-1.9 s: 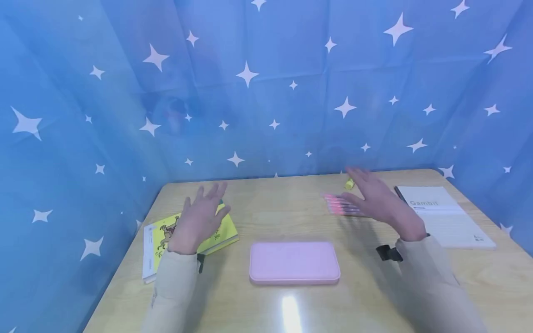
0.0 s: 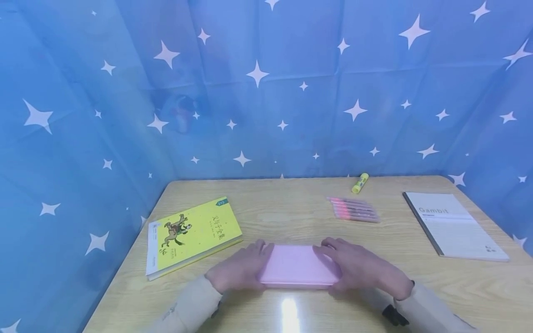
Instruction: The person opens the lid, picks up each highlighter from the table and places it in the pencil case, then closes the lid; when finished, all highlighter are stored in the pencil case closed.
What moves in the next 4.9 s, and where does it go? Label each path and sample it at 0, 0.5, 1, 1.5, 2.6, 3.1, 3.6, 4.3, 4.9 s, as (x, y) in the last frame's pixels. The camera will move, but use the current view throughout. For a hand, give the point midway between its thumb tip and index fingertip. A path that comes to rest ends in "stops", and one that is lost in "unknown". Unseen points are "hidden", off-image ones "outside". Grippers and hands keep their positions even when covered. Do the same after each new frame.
pink highlighter: (356, 218) (356, 218) (356, 218) (356, 218) (356, 218) (356, 218) (356, 218) (353, 213) (332, 234)
left hand: (276, 266) (277, 263) (278, 261) (272, 259) (267, 252) stops
right hand: (329, 268) (328, 268) (331, 270) (334, 256) (353, 207) (380, 217) (381, 224) (380, 212) (355, 234)

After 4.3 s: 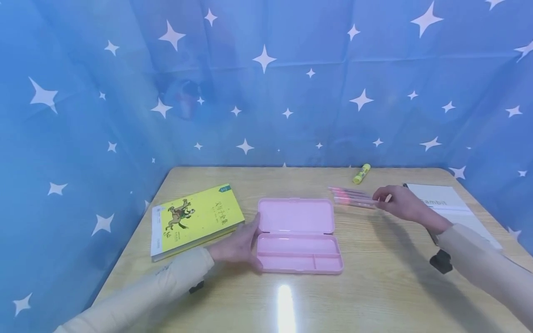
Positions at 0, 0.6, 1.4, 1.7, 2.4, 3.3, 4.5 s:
pink highlighter: (356, 203) (335, 223) (316, 248) (315, 249) (309, 240) stops
right hand: (381, 203) (357, 224) (341, 244) (338, 246) (349, 222) (379, 208) (376, 205)

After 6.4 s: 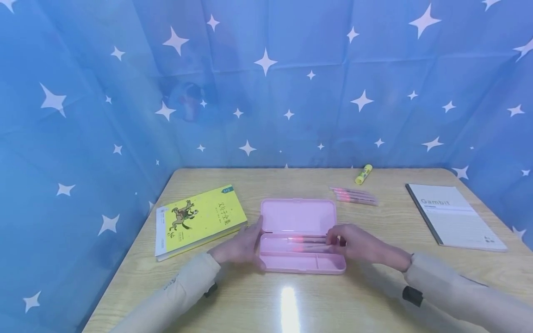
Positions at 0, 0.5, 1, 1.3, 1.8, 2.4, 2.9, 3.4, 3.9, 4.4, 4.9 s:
pink highlighter: (356, 201) (356, 201) (356, 201) (356, 201) (356, 201) (355, 200) (355, 204) (353, 198) (332, 208) (316, 237) (312, 247)
right hand: (335, 249) (334, 249) (337, 238) (345, 224) (369, 202) (376, 203) (374, 207) (373, 202) (355, 213) (341, 237) (331, 247)

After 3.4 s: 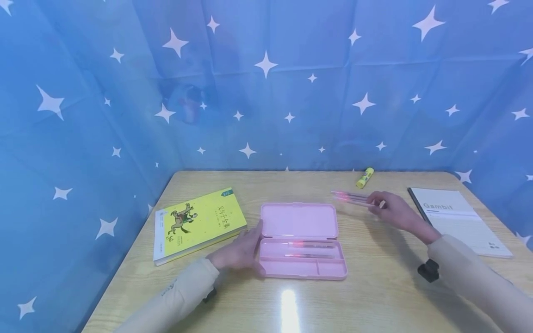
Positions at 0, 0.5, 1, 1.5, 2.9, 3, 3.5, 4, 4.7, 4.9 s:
pink highlighter: (355, 202) (333, 213) (317, 242) (312, 251) stops
right hand: (374, 206) (357, 217) (342, 242) (332, 253) (364, 200) (369, 199) (378, 202) stops

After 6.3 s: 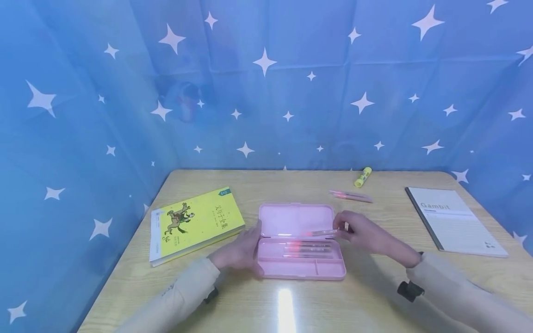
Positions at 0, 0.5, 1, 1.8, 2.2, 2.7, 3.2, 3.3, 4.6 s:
pink highlighter: (319, 233) (312, 247) stops
right hand: (343, 232) (337, 246) (334, 250) (340, 228) (357, 207) (371, 199) (374, 202) (374, 202) (369, 203)

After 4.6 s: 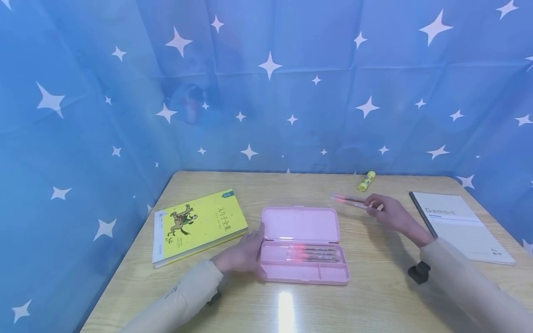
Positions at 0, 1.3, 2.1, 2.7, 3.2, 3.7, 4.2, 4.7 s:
pink highlighter: (354, 204) (302, 263) (289, 272) stops
right hand: (373, 208) (327, 262) (310, 275) (322, 251) (357, 205) (373, 200) (372, 203) (371, 210)

